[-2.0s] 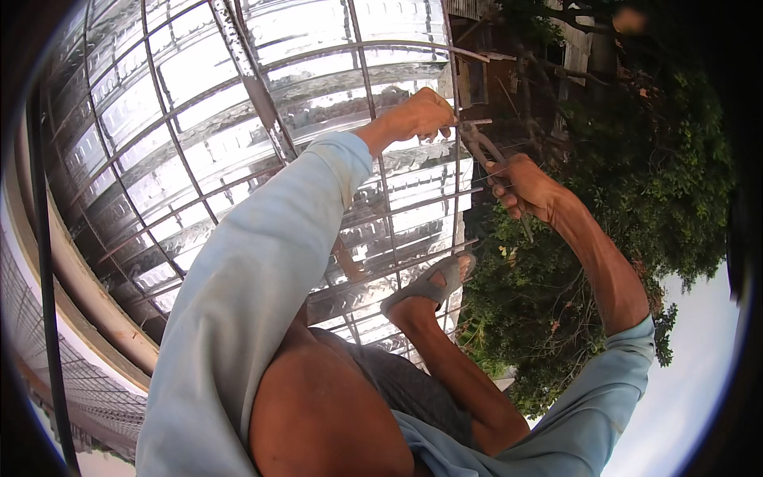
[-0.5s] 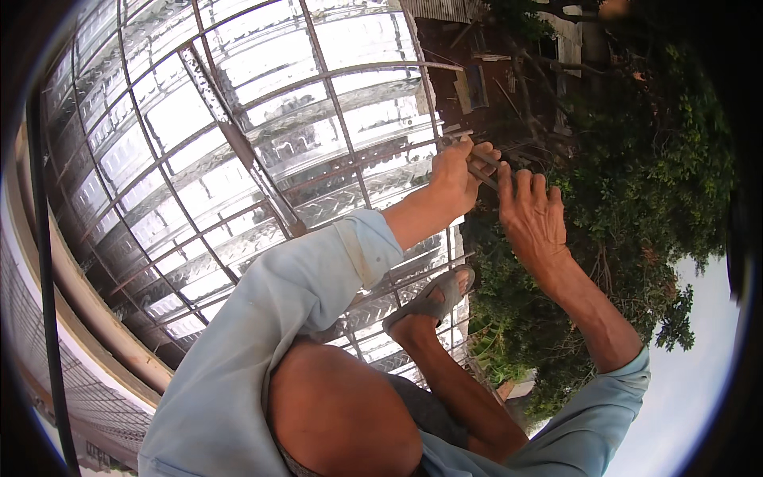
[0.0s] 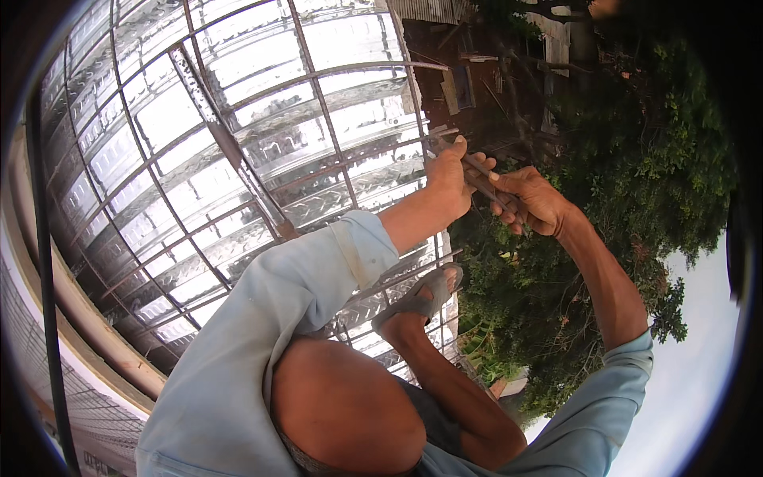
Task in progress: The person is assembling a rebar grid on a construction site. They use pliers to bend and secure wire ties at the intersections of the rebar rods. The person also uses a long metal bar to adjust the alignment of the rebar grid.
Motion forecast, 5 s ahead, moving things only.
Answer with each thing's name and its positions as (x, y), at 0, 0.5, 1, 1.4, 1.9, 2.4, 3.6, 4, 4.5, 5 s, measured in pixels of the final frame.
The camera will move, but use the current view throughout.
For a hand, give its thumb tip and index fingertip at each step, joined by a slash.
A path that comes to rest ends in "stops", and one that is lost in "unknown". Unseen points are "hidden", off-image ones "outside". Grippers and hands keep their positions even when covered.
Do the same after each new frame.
long-handled metal pliers: (479, 179) (480, 172) (472, 185) (471, 182) (479, 163) (477, 172) (455, 200) (445, 226) (372, 289) (367, 280)
thin tie wire: hidden hidden hidden hidden hidden hidden hidden (429, 158) (404, 119) (409, 193)
left hand: (459, 141)/(468, 149) (455, 134)/(466, 144) (459, 138)/(462, 146) (456, 138)/(459, 146) (454, 130)/(464, 137) (462, 136)/(468, 146) (427, 152)/(446, 151) (421, 151)/(426, 158) (409, 119)/(415, 130) (414, 190)/(411, 199)
right hand: (491, 183)/(498, 204) (511, 195)/(508, 164) (483, 208)/(483, 217) (490, 202)/(486, 209) (526, 186)/(522, 164) (491, 201)/(503, 212) (482, 199)/(466, 222) (462, 261)/(458, 288) (385, 307)/(395, 305) (383, 208)/(373, 213)

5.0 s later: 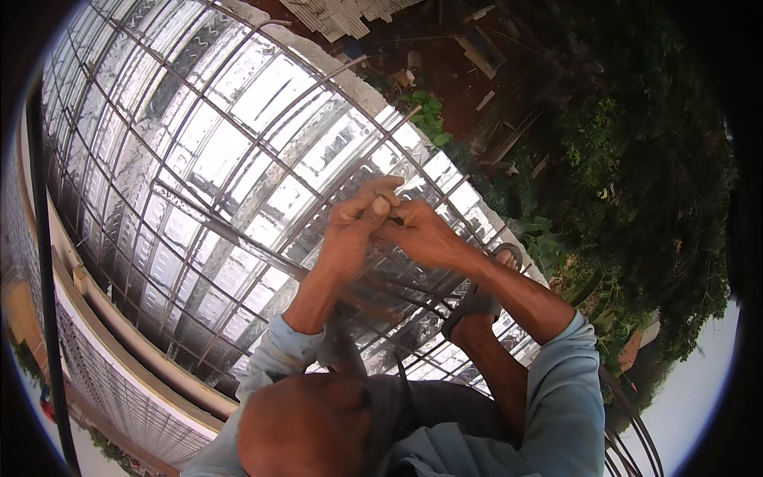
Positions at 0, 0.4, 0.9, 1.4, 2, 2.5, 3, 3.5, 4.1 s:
thin tie wire: (391, 203) (378, 203) (361, 107) (336, 82) (332, 84) (342, 75) (336, 88) (320, 62) (341, 75)
left hand: (383, 201)/(394, 208) (348, 168)/(374, 189) (311, 120)/(307, 113) (316, 83)/(313, 80) (313, 87)/(308, 79) (319, 87)/(323, 75) (331, 85)/(319, 55) (331, 85)/(306, 52) (332, 82)/(315, 51)
right hand: (371, 229)/(374, 234) (386, 217)/(378, 216) (422, 98)/(417, 98) (356, 81)/(352, 84) (351, 81)/(358, 85) (348, 77)/(354, 81) (344, 90)/(340, 103) (331, 56)/(331, 52) (347, 48)/(342, 83)

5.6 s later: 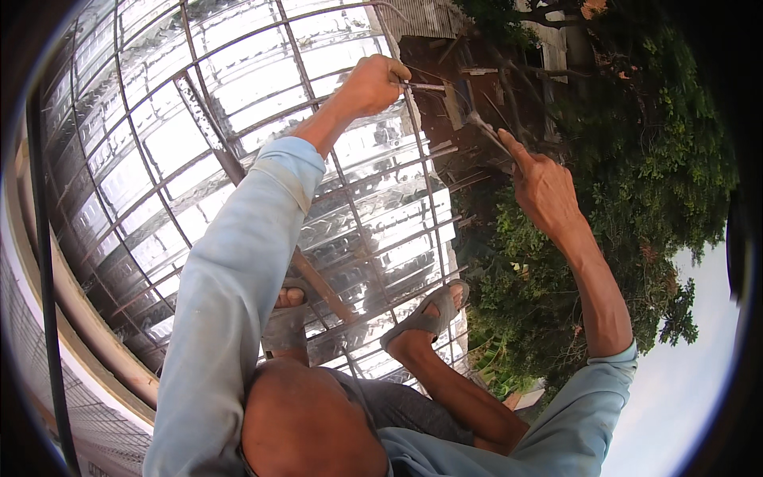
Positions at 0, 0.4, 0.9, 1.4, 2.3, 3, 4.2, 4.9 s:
long-handled metal pliers: (501, 143) (522, 35) (457, 54) (451, 58) (448, 88) (457, 77) (461, 86) (463, 83)
thin tie wire: (423, 75) (419, 70) (411, 79) (408, 79) (406, 81) (408, 84) stops
left hand: (395, 86)/(405, 76) (399, 87)/(410, 74) (403, 88)/(408, 74) (402, 88)/(411, 73) (402, 89)/(413, 73) (416, 98)/(413, 76) stops
right hand: (523, 171)/(505, 128) (535, 47)/(494, 18) (480, 75)/(433, 59) (474, 77)/(433, 59) (468, 96)/(469, 92) (508, 87)/(479, 59) (492, 103)/(491, 103) (485, 94)/(496, 87)

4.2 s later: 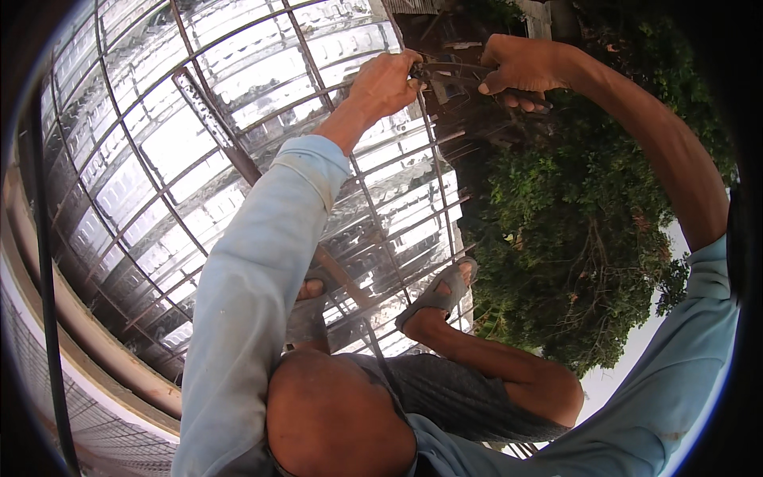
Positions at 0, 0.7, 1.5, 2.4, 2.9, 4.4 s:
long-handled metal pliers: (471, 74) (472, 70) (483, 85) (400, 257) hidden hidden
thin tie wire: (416, 70) (417, 70) (421, 74) (381, 214) hidden (427, 192)
left hand: (419, 84)/(417, 62) (422, 86)/(418, 60) (418, 86)/(422, 59) (374, 202)/(373, 201) (392, 257)/(378, 259) (417, 196)/(412, 179)
right hand: (502, 91)/(498, 90) (494, 82)/(502, 74) (492, 90)/(508, 108) (409, 289)/(406, 278) (414, 296)/(421, 277) (439, 204)/(432, 198)

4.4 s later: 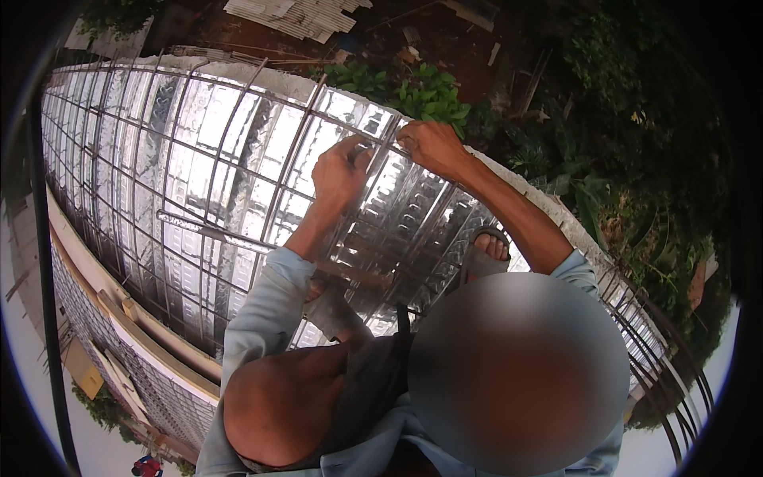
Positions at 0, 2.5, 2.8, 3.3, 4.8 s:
thin tie wire: (384, 141) hidden (363, 146) (390, 140) (393, 142)
left hand: (369, 155)/(360, 142) (351, 172)/(320, 143) (377, 161)/(349, 132) (405, 159)/(377, 128) (387, 145)/(390, 143)
right hand: (408, 142)/(402, 141) (344, 184)/(349, 176) (384, 163)/(374, 162) (390, 130)/(392, 132) (451, 270)/(448, 251)

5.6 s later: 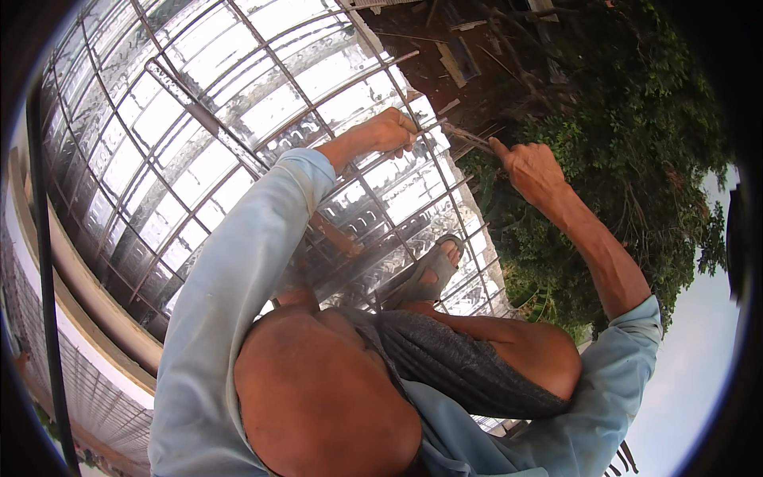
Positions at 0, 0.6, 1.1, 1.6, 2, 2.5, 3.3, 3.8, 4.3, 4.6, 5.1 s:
long-handled metal pliers: (480, 142) (472, 141) (466, 142) (466, 154) (463, 149) (474, 132) (476, 158) (468, 158) (473, 146) (474, 157) (473, 179)
left hand: (414, 137)/(414, 142) (416, 140)/(417, 147) (416, 141)/(416, 147) (417, 141)/(420, 140) (415, 142)/(417, 144) (413, 141)/(417, 141) (433, 149)/(432, 127) (428, 148)/(434, 129) (421, 144)/(427, 123) (422, 147)/(425, 114) (413, 136)/(412, 123)
right hand: (517, 160)/(495, 135) (502, 166)/(487, 130) (492, 162)/(484, 131) (474, 177)/(487, 178) (487, 165)/(481, 143) (511, 142)/(487, 120) (484, 156)/(490, 176) (478, 170)/(488, 182) (501, 167)/(494, 144) (482, 158)/(485, 172) (483, 203)/(483, 210)

